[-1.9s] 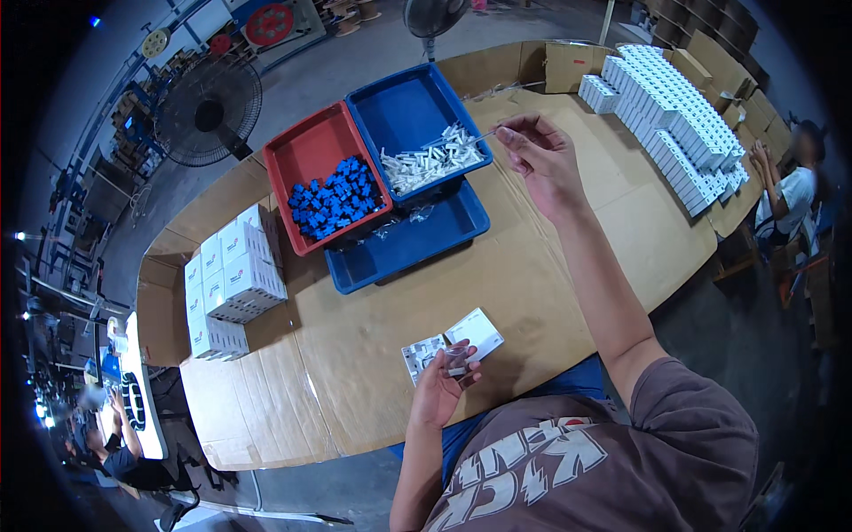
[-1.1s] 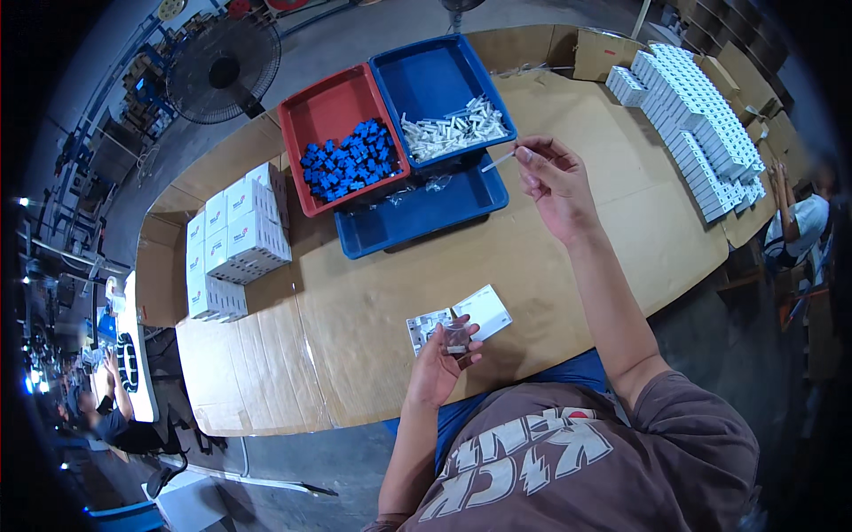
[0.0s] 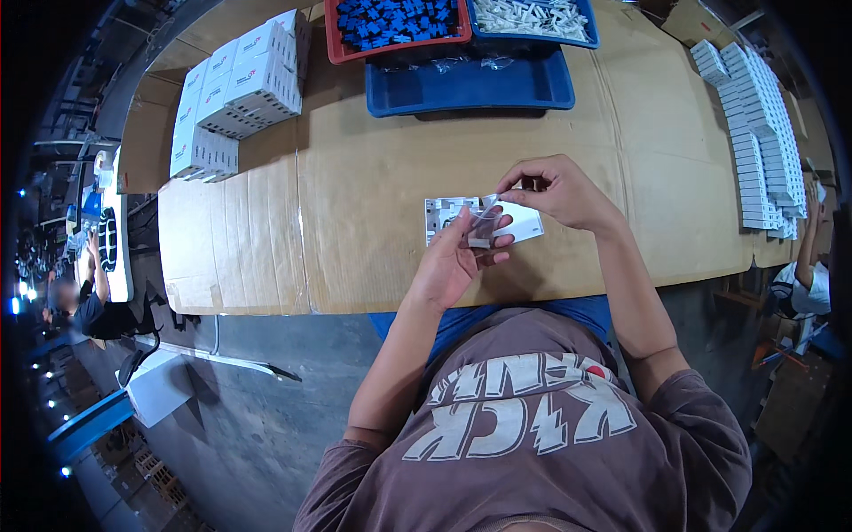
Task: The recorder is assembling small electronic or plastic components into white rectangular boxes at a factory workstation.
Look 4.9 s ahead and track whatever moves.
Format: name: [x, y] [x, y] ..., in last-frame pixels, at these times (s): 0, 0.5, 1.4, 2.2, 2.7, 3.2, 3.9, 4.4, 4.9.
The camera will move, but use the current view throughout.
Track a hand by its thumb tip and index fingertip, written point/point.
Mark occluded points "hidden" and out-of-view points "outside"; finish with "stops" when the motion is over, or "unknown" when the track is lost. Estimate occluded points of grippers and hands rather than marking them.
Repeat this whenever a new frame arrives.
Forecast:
small clear plastic bag of parts: [481, 226] [479, 229] [479, 226] [470, 200] [465, 207] [469, 209] stops
left hand: [457, 209]/[493, 209] [463, 214]/[488, 209] [467, 218]/[487, 219] [456, 203]/[457, 197] [446, 202]/[449, 200] [450, 205]/[454, 203] [460, 208]/[462, 204] [454, 208]/[458, 207] [451, 212]/[468, 210]
right hand: [508, 198]/[504, 194] [491, 221]/[486, 214] [491, 213]/[485, 208] [483, 198]/[478, 185] [480, 196]/[476, 192] [481, 197]/[478, 194] [476, 204]/[470, 201] [478, 203]/[471, 204] [485, 197]/[471, 199]

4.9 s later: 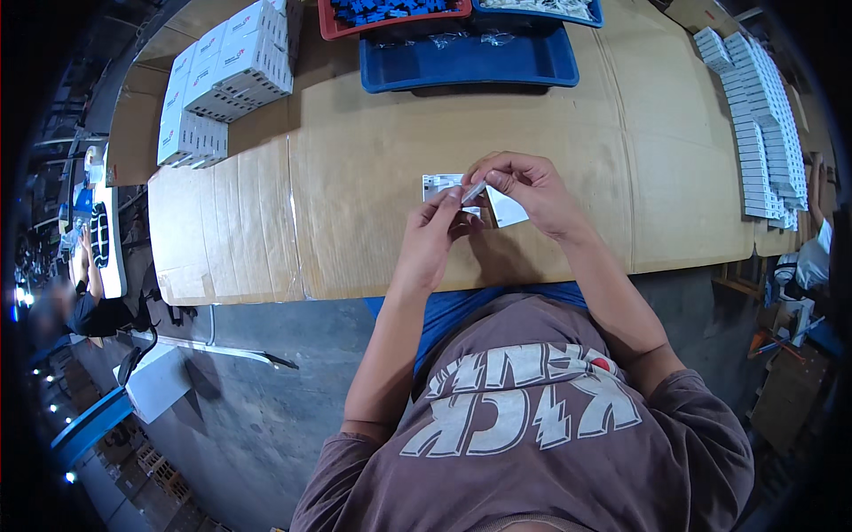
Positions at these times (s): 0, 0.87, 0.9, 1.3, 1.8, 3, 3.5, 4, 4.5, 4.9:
small clear plastic bag of parts: [473, 194] [473, 190] [473, 189] [466, 185] [461, 188] [470, 185] [463, 186] [457, 186] stops
left hand: [451, 191]/[469, 190] [446, 190]/[449, 184] [446, 191]/[449, 184] [456, 196]/[446, 175] [456, 202]/[447, 181] [451, 194]/[450, 186] [452, 196]/[452, 184] [448, 195]/[445, 182] stops
right hand: [487, 175]/[473, 177] [476, 199]/[476, 180] [475, 200]/[476, 181] [472, 199]/[476, 182] [471, 200]/[472, 186] [471, 201]/[462, 168] [474, 193]/[460, 164] [469, 192]/[462, 162] [465, 199]/[456, 171] [468, 193]/[460, 165]

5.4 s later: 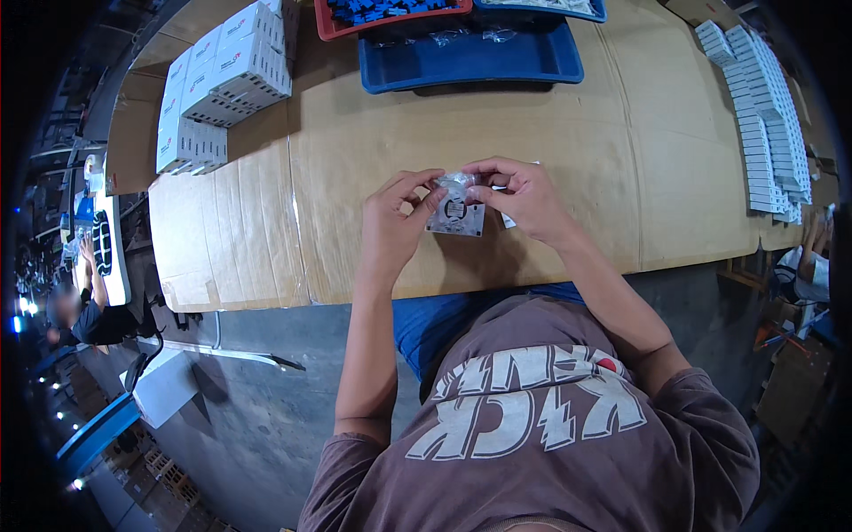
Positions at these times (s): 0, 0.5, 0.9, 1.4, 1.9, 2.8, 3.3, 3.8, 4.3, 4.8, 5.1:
white plastic box base: [457, 207] [457, 207] [457, 207] [457, 207] [457, 207] [470, 199] [466, 197] [474, 197] stops
small clear plastic bag of parts: [455, 185] [457, 211] [461, 206] [461, 210] [460, 210] [472, 202] [470, 201] [480, 204] [483, 203] [477, 202] [476, 203]
left hand: [443, 196]/[441, 173] [440, 213]/[440, 204] [438, 214]/[439, 206] [443, 243]/[446, 217] [447, 241]/[446, 216] [467, 231]/[452, 190] [482, 240]/[483, 213] [495, 240]/[497, 211] [495, 235]/[497, 206] [483, 240]/[442, 189] [482, 234]/[443, 192]
right hand: [475, 193]/[463, 173] [478, 224]/[477, 210] [483, 221]/[479, 208] [480, 228]/[482, 222] [483, 224]/[483, 213] [500, 205]/[499, 192] [497, 202]/[497, 194] [503, 197]/[496, 194] [511, 193]/[497, 187] [514, 133]/[506, 120] outside

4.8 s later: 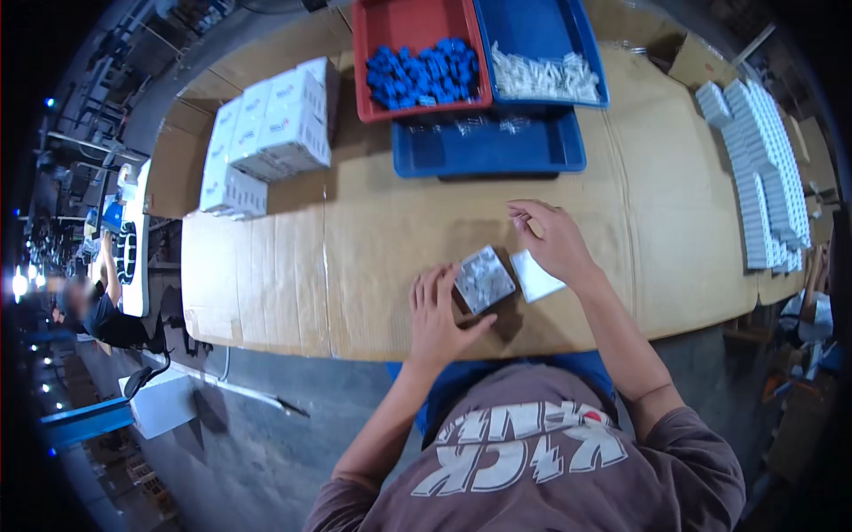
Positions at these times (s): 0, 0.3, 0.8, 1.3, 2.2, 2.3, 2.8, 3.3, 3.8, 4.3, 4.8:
small blue plastic connector: hidden hidden hidden [495, 52] [538, 137] [539, 143] [515, 187] [503, 203] [473, 260] [465, 267] [462, 264]
right hand: [519, 220]/[513, 207] [499, 91]/[497, 80] [457, 60]/[462, 41] [482, 75]/[498, 32] [556, 145]/[523, 105] [563, 150]/[528, 116] [536, 190]/[526, 160] [522, 196]/[501, 184] [480, 271]/[477, 245] [476, 278]/[465, 259] [475, 282]/[464, 265]

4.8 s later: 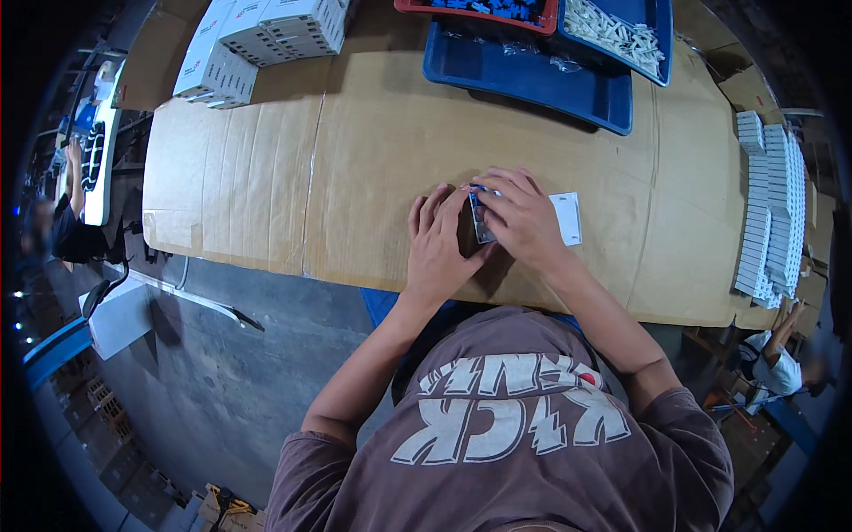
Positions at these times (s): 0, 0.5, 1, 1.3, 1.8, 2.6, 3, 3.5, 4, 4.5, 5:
white plastic box base: [497, 214] [491, 204] [490, 202] [488, 204] [475, 216] [508, 245] [509, 244] [508, 245] [503, 245] stops
white square box lid with logo: [559, 219] [559, 221] [546, 241] [557, 225] [569, 192] [583, 181] [570, 188] [533, 211] [520, 223] [511, 224] [509, 222]
small clear plastic bag of parts: [492, 210] [490, 206] [487, 205] [485, 206] [473, 211] [505, 237] [506, 235] [503, 237] [496, 238] stops
small blue plastic connector: [477, 194] [499, 179] [509, 184] [501, 182] [506, 214] [533, 258] [534, 259] [532, 260] [528, 257] [522, 254] [520, 252]
left hand: [490, 242]/[466, 190] [478, 239]/[456, 192] [485, 233]/[465, 176] [487, 235]/[462, 178] [461, 218]/[449, 178] [472, 213]/[529, 212] [472, 210]/[532, 213] [468, 212]/[528, 217] [465, 214]/[514, 212] stops
right hand: [487, 217]/[479, 195] [555, 233]/[547, 196] [552, 264]/[554, 223] [560, 247]/[561, 222] [561, 205]/[583, 170] [624, 157]/[561, 127] [590, 168]/[542, 147] [536, 203]/[504, 187] [509, 225]/[488, 203] [498, 226]/[477, 212] [493, 220]/[475, 216]

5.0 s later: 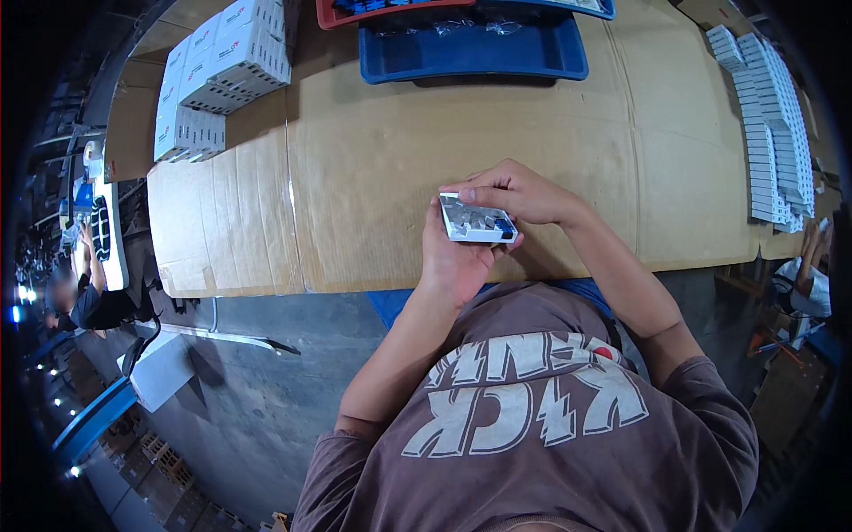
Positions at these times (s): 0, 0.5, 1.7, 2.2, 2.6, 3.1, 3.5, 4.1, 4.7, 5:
white plastic box base: [478, 219] [478, 217] [466, 210] [491, 197] [502, 198] [467, 169] [480, 195] [481, 211] [481, 215] [480, 208]
white square box lid with logo: [477, 197] [476, 194] [476, 204] [498, 201] [507, 202] [472, 180] [483, 206] [485, 224] [485, 228] [484, 221]
left hand: [440, 198]/[481, 188] [441, 192]/[486, 183] [427, 186]/[469, 172] [504, 220]/[493, 175] [504, 231]/[500, 173] [471, 206]/[445, 173] [485, 214]/[459, 170] [491, 243]/[478, 193] [494, 249]/[480, 196] [482, 241]/[461, 190]
right hand: [462, 199]/[449, 199] [466, 198]/[449, 193] [491, 245]/[449, 180] [507, 211]/[493, 128] [510, 215]/[490, 152] [503, 195]/[499, 159] [502, 215]/[495, 178] [506, 229]/[501, 195] [504, 224]/[498, 194] [504, 223]/[496, 191]

